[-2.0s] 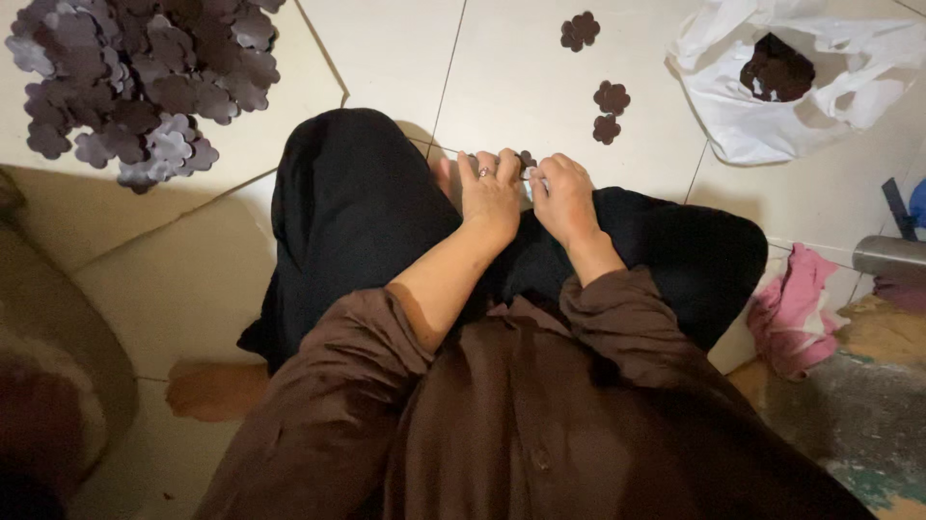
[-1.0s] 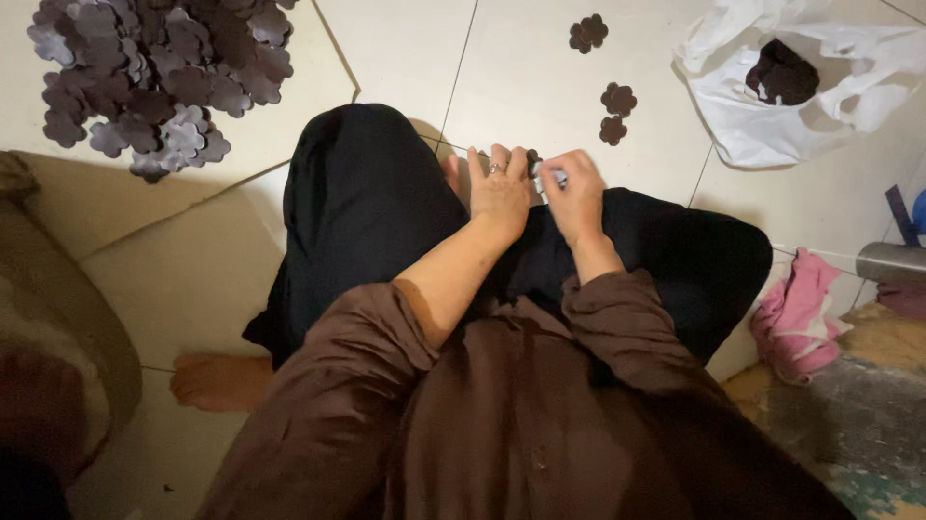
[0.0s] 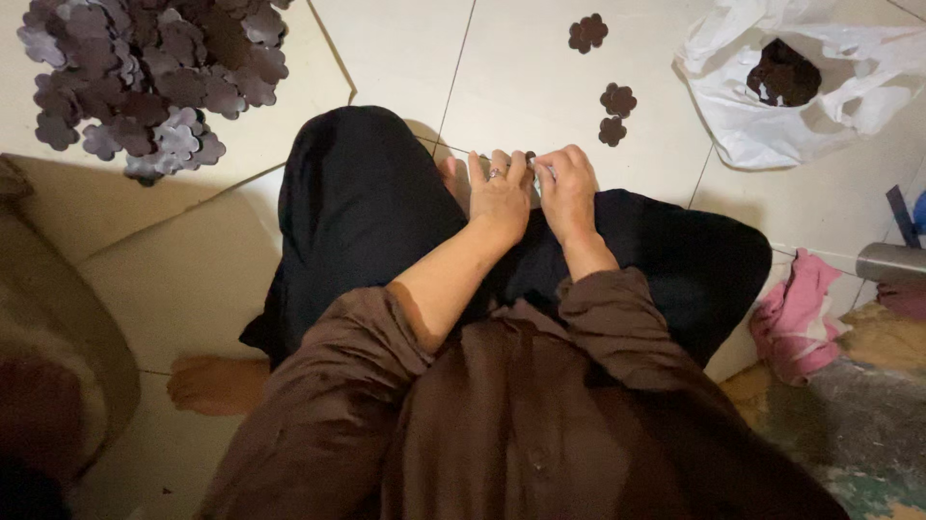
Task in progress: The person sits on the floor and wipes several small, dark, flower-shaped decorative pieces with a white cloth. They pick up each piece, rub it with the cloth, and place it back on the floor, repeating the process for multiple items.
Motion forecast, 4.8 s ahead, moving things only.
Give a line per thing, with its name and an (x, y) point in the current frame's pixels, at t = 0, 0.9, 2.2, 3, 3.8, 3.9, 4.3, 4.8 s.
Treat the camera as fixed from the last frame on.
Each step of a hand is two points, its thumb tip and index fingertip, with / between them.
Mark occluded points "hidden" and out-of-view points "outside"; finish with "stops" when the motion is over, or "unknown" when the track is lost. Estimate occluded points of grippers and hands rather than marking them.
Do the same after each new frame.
dark brown flower-shaped piece: (528, 159) hidden (544, 103) (517, 61) (519, 73) (522, 75) stops
small white cloth: (540, 175) (571, 158) (577, 162) (631, 42) outside outside outside outside
left hand: (524, 193)/(527, 159) (530, 154)/(534, 132) (529, 115)/(531, 109) (527, 67)/(520, 58) (525, 84)/(518, 73) (526, 92)/(522, 82) (530, 89)/(524, 82) (533, 88)/(529, 82)
right hand: (532, 156)/(536, 154) (573, 129)/(576, 131) (584, 119)/(582, 117) (605, 16)/outside outside outside (688, 3)/outside outside

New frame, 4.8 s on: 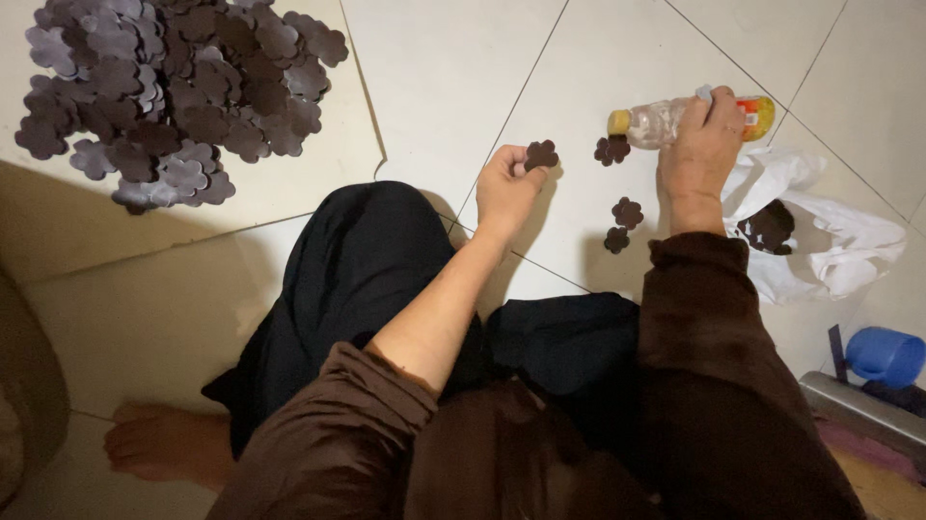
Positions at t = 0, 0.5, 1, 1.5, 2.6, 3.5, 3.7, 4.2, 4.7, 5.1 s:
dark brown flower-shaped piece: (541, 155) (546, 158) (548, 161) (550, 192) (542, 224) (536, 216) stops
small white cloth: (705, 95) (668, 111) (632, 126) (594, 142) (582, 206) (550, 225) (550, 228) (553, 219) (559, 203) (546, 211)
plastic bottle with red label and yellow cap: (690, 123) (705, 83) (707, 96) (694, 103) stops
left hand: (543, 169)/(539, 161) (547, 173)/(544, 164) (552, 174)/(546, 166) (547, 200)/(543, 191) (520, 238)/(539, 217) (509, 267)/(539, 210) (514, 271)/(539, 212) (527, 253)/(544, 207) (517, 265)/(542, 208) (513, 270)/(540, 209)
right hand: (685, 120)/(695, 92) (665, 83)/(733, 58) (670, 75)/(737, 59) (590, 117)/(611, 93) (571, 192)/(577, 184) (548, 214)/(550, 208) (545, 210)/(548, 216) (545, 202)/(554, 202) (547, 188)/(555, 190) (533, 197)/(543, 197)

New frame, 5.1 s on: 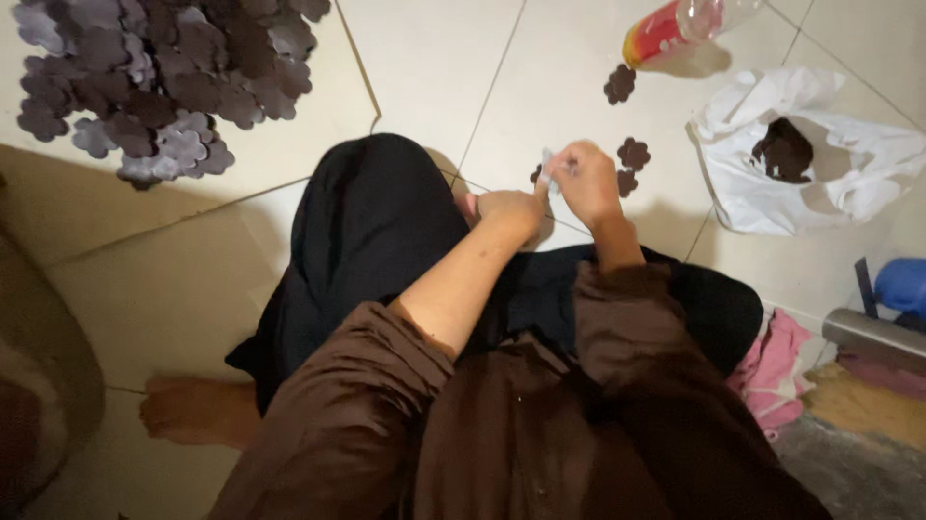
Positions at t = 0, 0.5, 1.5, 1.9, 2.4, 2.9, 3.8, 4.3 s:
dark brown flower-shaped piece: (540, 175) (539, 174) (523, 175) (519, 176) (531, 173) stops
small white cloth: (550, 166) (554, 174) (533, 159) (533, 155) (551, 170) (555, 186) (554, 182) (552, 190)
left hand: (522, 232)/(544, 168) (536, 211)/(544, 169) (512, 229)/(525, 197) (506, 238)/(517, 211) (519, 226)/(533, 163) (525, 227)/(534, 168) (534, 219)/(536, 163) (530, 213)/(532, 162)
right hand: (536, 153)/(546, 152) (535, 153)/(545, 153) (516, 141)/(531, 138) (514, 145)/(527, 143) (535, 151)/(548, 153) (544, 167)/(559, 171) (543, 164)/(556, 169) (543, 177)/(551, 180)

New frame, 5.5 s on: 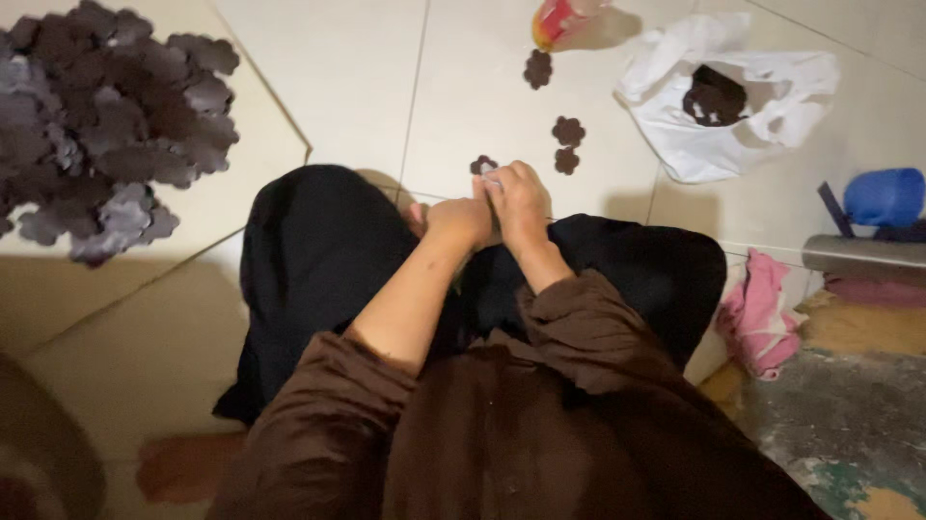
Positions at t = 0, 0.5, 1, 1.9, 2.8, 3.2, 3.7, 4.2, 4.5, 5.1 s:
dark brown flower-shaped piece: (483, 168) (488, 165) (487, 166) (483, 168) (492, 168) (495, 168) (494, 175) (493, 177) (491, 177) (504, 180)
small white cloth: (489, 173) (496, 178) (496, 166) (485, 159) (513, 158) (515, 175) (510, 163) (509, 159) (499, 176) (516, 112)
left hand: (485, 213)/(475, 163) (482, 233)/(478, 165) (489, 238)/(481, 164) (495, 246)/(482, 171) (491, 236)/(480, 168) (490, 188)/(480, 169) (489, 202)/(491, 194) (491, 209)/(490, 180) (494, 215)/(490, 177) (487, 186)/(490, 172)
right hand: (480, 170)/(484, 162) (487, 172)/(492, 167) (486, 154)/(490, 154) (470, 144)/(475, 140) (500, 137)/(509, 134) (498, 166)/(505, 155) (500, 148)/(504, 139) (497, 147)/(502, 141) (487, 163)/(494, 157) (501, 86)/(503, 83)

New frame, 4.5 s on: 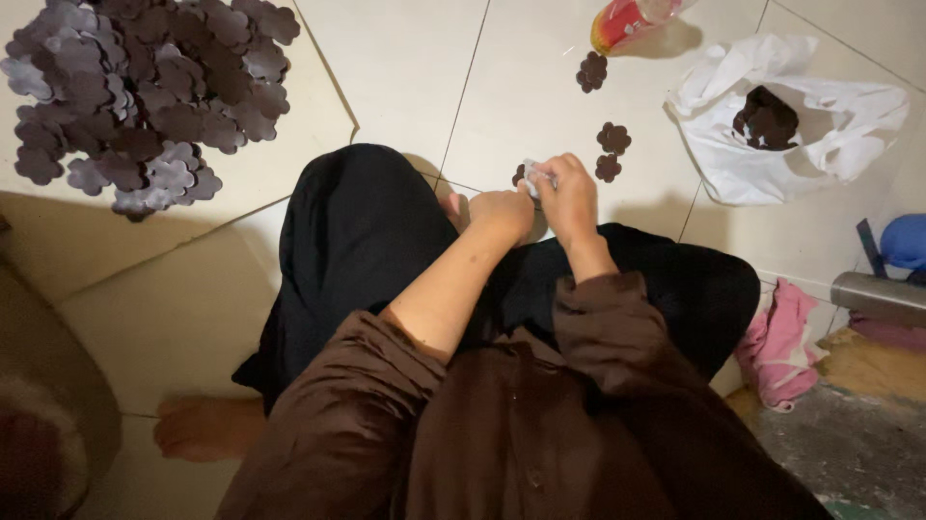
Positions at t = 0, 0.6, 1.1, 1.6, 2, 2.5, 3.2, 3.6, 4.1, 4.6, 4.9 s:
small white cloth: (534, 176) (560, 114) (557, 143) (580, 167) (542, 177) (530, 175) (521, 179) (520, 180) (515, 180) (518, 178) (523, 175)
left hand: (521, 215)/(521, 176) (518, 184)/(522, 170) (521, 178)/(522, 157) (535, 158)/(531, 154) (530, 158)/(531, 148) (518, 203)/(511, 183) (515, 241)/(520, 181) stops
right hand: (523, 161)/(531, 156) (549, 85)/(551, 83) (545, 122)/(551, 117) (572, 138)/(568, 137) (534, 158)/(534, 151) (524, 157)/(527, 156) (511, 175)/(510, 169) (508, 174)/(506, 168) (502, 173)/(499, 168) (505, 168)/(508, 166) (514, 162)/(513, 159)

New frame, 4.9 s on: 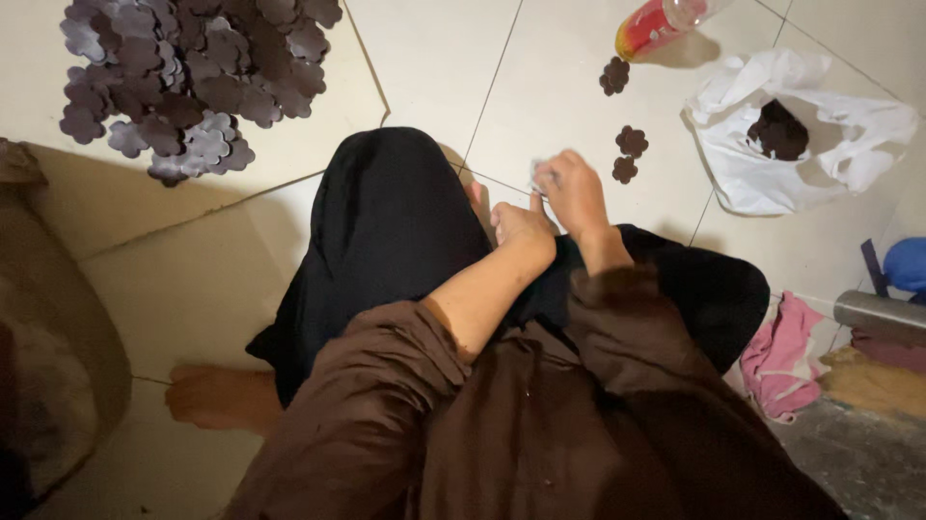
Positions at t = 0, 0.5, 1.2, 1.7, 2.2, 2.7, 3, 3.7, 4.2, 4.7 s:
dark brown flower-shaped piece: hidden (540, 182) (539, 184) (541, 179) (548, 186) (543, 144) (544, 151) stops
small white cloth: (538, 176) (547, 183) (554, 180) (578, 165) (555, 199) (557, 164) (592, 129) (603, 124) stops
left hand: (527, 246)/(534, 187) (530, 239)/(535, 189) (532, 240)/(535, 196) (535, 222)/(528, 182) (530, 208)/(534, 162) (519, 183)/(527, 144) (517, 195)/(527, 148) (526, 185)/(533, 153) (531, 186)/(534, 165) (533, 180)/(534, 157)
right hand: (530, 163)/(530, 161) (537, 175)/(539, 169) (545, 161)/(552, 158) (567, 143)/(572, 135) (543, 180)/(561, 170) (547, 138)/(547, 137) (587, 98)/(590, 82) (598, 99)/(593, 91) (592, 107)/(585, 102) (596, 108)/(587, 94)

